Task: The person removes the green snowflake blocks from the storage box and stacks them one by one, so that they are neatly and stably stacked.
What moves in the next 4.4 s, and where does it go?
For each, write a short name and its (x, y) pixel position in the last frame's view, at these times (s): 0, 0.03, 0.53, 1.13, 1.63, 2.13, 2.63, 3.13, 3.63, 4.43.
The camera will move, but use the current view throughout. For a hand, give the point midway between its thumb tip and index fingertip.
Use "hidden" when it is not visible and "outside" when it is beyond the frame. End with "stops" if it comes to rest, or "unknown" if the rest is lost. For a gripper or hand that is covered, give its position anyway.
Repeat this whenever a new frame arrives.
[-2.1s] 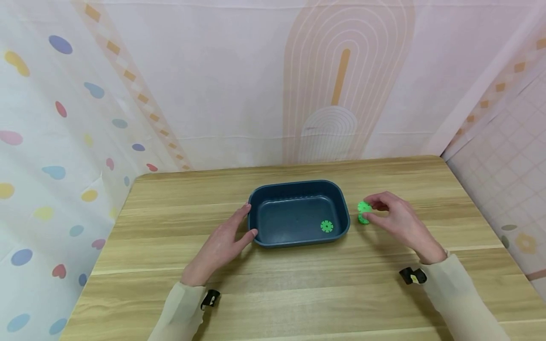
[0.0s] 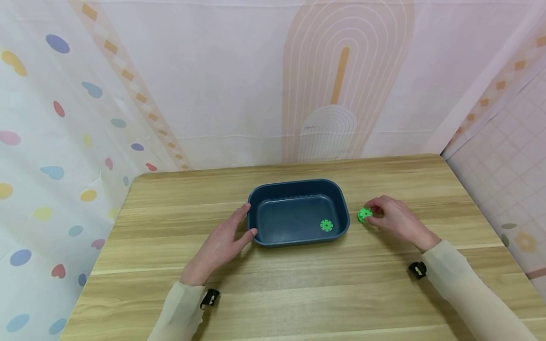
green snowflake block: (327, 225) (327, 225) (327, 225) (327, 225) (327, 225) (327, 225) (327, 225) (315, 222) (305, 219) (304, 218)
right hand: (352, 213) (352, 213) (351, 215) (350, 216) (350, 215) (347, 207) (314, 219) (296, 224) (284, 220) (290, 217)

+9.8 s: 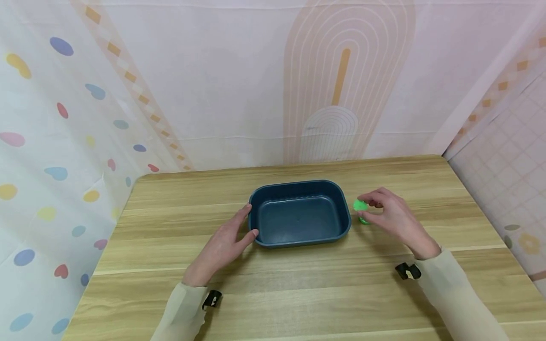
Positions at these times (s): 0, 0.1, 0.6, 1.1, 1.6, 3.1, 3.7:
green snowflake block: (361, 206) (362, 206) (367, 210) (367, 212) stops
right hand: (345, 206) (346, 207) (351, 211) (351, 212) (352, 214) (351, 216) (358, 205)

